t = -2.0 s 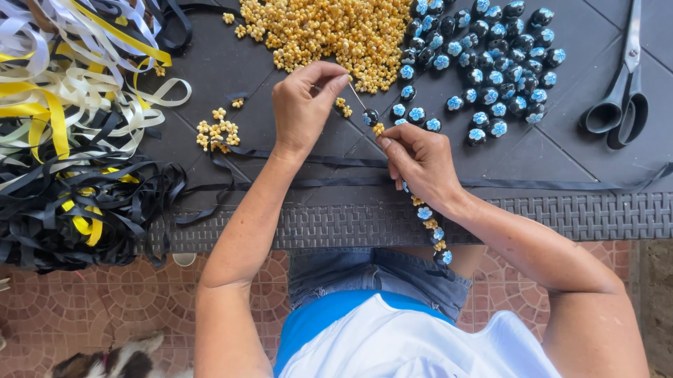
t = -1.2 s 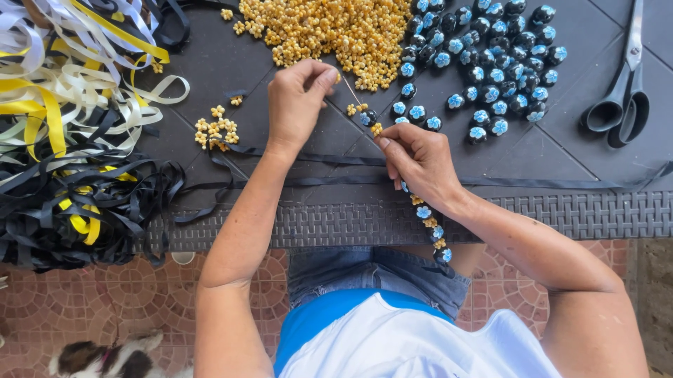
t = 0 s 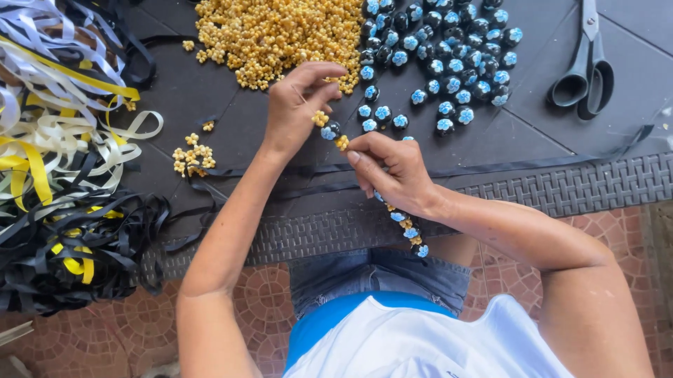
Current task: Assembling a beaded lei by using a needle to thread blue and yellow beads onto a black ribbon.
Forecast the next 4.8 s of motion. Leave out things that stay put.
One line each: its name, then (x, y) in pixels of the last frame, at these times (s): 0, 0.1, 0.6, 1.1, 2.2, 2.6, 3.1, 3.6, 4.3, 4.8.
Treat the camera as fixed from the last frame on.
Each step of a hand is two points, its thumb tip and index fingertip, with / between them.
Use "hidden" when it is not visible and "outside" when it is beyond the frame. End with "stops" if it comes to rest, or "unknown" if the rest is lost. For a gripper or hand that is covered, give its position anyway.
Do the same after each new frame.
long wire needle: (309, 107) (304, 101) (304, 98) (305, 102) (311, 109) (292, 93) (298, 84) (293, 101) (290, 101) (294, 89)
beaded lei on black ribbon: (399, 217) (398, 218) (399, 216) (397, 211) (395, 209) (379, 204) (389, 201) stops
black bead with blue flower: hidden hidden (402, 73) (297, 81) (302, 96) (301, 104) (311, 99) (306, 113) (303, 113) (310, 108)
yellow shell bead: hidden hidden hidden hidden hidden hidden hidden hidden (280, 88) (302, 98)
left hand: (336, 86)/(345, 72) (362, 75)/(374, 66) (408, 85)/(406, 69) (287, 78)/(304, 70) (299, 89)/(304, 78) (274, 80)/(286, 81) (260, 80)/(263, 71) (275, 91)/(265, 90) (276, 81)/(281, 81) (271, 94)/(271, 85)

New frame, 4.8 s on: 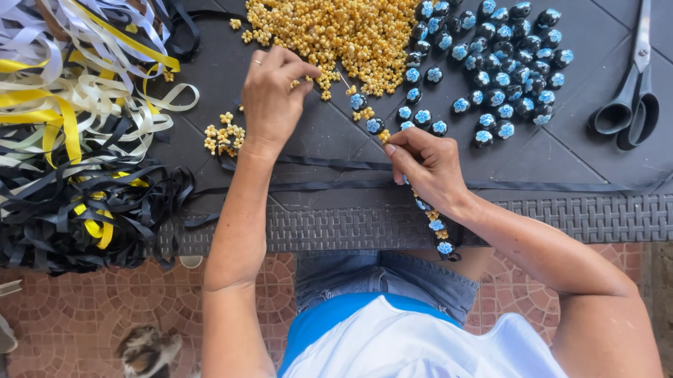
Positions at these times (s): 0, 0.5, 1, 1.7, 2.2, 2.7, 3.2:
long wire needle: (345, 81) (342, 90) (346, 88) (356, 68) (340, 83) (336, 85) (342, 87)
black bead with blue flower: (374, 126) (372, 131) (374, 131) (389, 129) (374, 132) (371, 131) (372, 127)
black bead with blue flower: (357, 102) (355, 108) (356, 106) (373, 99) (357, 108) (353, 107) (354, 103)
yellow shell bead: (368, 114) (365, 121) (367, 119) (383, 116) (367, 121) (363, 120) (364, 115)
yellow shell bead: (365, 111) (362, 118) (364, 116) (381, 111) (363, 118) (360, 117) (361, 112)
yellow shell bead: (351, 91) (349, 99) (350, 95) (367, 85) (351, 97) stops
yellow shell bead: hidden (334, 75) (342, 77) (364, 79) (347, 91) stops
left hand: (314, 84)/(316, 74) (329, 76)/(329, 73) (340, 75)/(330, 71) (404, 68)/(425, 71) (331, 67)/(341, 51) (320, 62)/(333, 55) (332, 69)/(338, 64)

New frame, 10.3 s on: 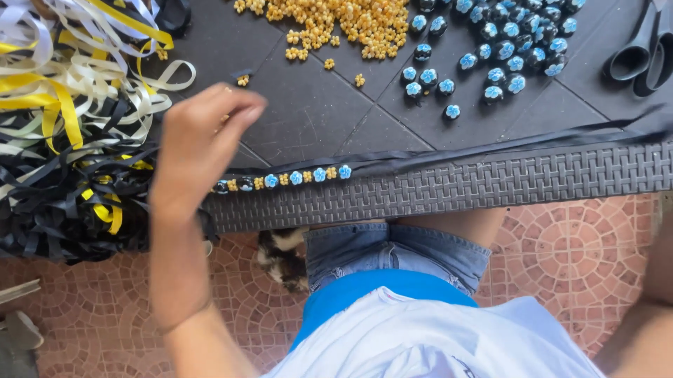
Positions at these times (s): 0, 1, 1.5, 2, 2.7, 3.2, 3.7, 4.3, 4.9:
long wire needle: hidden (387, 57) (375, 77) (366, 80) (376, 66) (370, 77) (394, 67) (444, 17) (433, 30)
yellow shell bead: hidden hidden hidden (340, 50) (383, 77) (377, 87) (394, 105) (450, 56) (435, 64)
yellow shell bead: hidden hidden hidden hidden hidden (349, 44) (394, 98) (450, 49) (433, 58)
left hand: (261, 115)/(265, 110) (335, 69)/(333, 59) (341, 58)/(335, 62) (339, 50)/(337, 47) (353, 49)/(356, 51) (343, 41)/(345, 42) (395, 86)/(394, 66) (424, 87)/(433, 69) (409, 73)/(414, 66)

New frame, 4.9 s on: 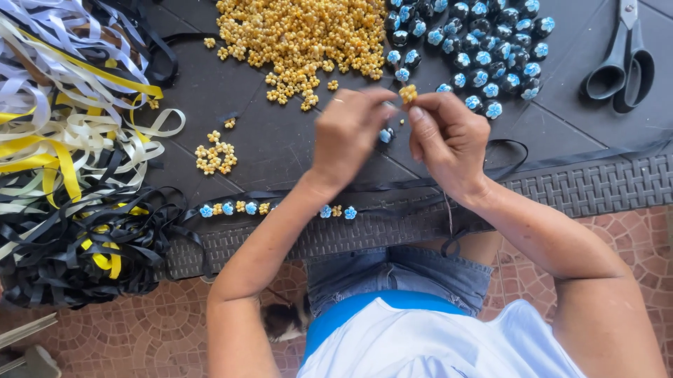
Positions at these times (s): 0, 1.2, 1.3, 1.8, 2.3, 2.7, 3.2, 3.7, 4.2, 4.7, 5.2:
long wire needle: (404, 65) (337, 110) (342, 105) (335, 111) (340, 116) (337, 105) (342, 99) (332, 105) (337, 97) (327, 105) (343, 94)
black bead with blue flower: hidden (304, 81) (296, 76) (303, 79) (312, 85) (355, 124) (358, 119) (353, 127) (357, 119) (351, 129) (360, 121)
yellow shell bead: (409, 97) (366, 137) (369, 133) (364, 138) (364, 138) (368, 136) (370, 131) (366, 138) (369, 133) (364, 141) (371, 134)
yellow shell bead: (407, 91) (362, 133) (366, 130) (360, 134) (361, 134) (364, 132) (367, 127) (362, 135) (367, 129) (361, 137) (368, 130)
yellow shell bead: hidden hidden hidden hidden hidden hidden hidden (314, 83) (346, 106) (340, 120) (356, 111)
yellow shell bead: hidden hidden hidden hidden hidden hidden hidden hidden hidden (310, 83) (353, 106)
left hand: (388, 104)/(392, 97) (294, 74)/(302, 63) (289, 72)/(297, 53) (294, 75)/(303, 67) (309, 84)/(305, 68) (348, 115)/(339, 68) (327, 104)/(322, 103) (311, 84)/(312, 83) (334, 98)/(329, 87) (305, 84)/(304, 86) (348, 100)/(346, 98)
right hand: (413, 109)/(401, 108) (375, 144)/(371, 148) (377, 143)/(373, 146) (373, 146)/(369, 150) (375, 145)/(370, 150) (378, 143)/(371, 145) (379, 141)/(375, 146) (375, 147)/(371, 152) (378, 143)/(372, 145) (373, 148)/(371, 154) (380, 140)/(369, 145)

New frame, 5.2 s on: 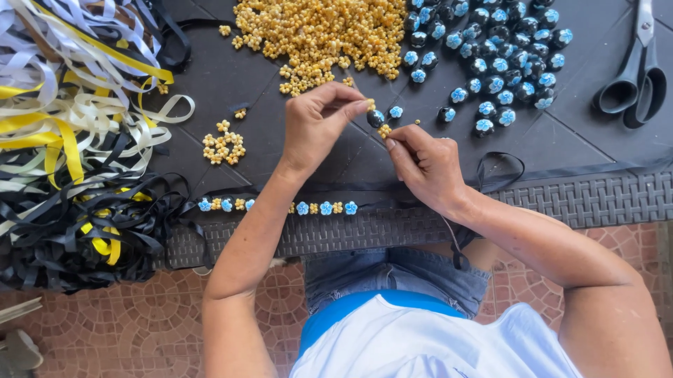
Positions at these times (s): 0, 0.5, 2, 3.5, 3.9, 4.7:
long wire needle: (360, 90) (456, 73) (337, 104) (339, 86) (339, 90) (340, 82)
black bead with blue flower: (375, 119) (454, 68) (364, 127) (371, 121) stops
black bead with blue flower: hidden hidden (315, 77) (351, 99) (347, 99) (354, 98)
yellow shell bead: (385, 132) (456, 93) (377, 139) (383, 133) stops
yellow shell bead: (383, 128) (456, 85) (374, 135) (380, 130) stops
yellow shell bead: (371, 108) (452, 48) (355, 119) (363, 112) stops
yellow shell bead: (369, 103) (449, 42) (350, 115) (360, 108) stops
yellow shell bead: hidden hidden hidden (332, 75) (332, 77) (345, 88)
left hand: (365, 97)/(363, 95) (373, 118)/(379, 124) (312, 78)/(315, 62) (329, 73)/(329, 80) (335, 79)/(328, 72) (330, 70)/(322, 74)
right hand: (394, 139)/(383, 144) (461, 106)/(452, 108) (386, 147)/(380, 148) (391, 139)/(388, 147) stops

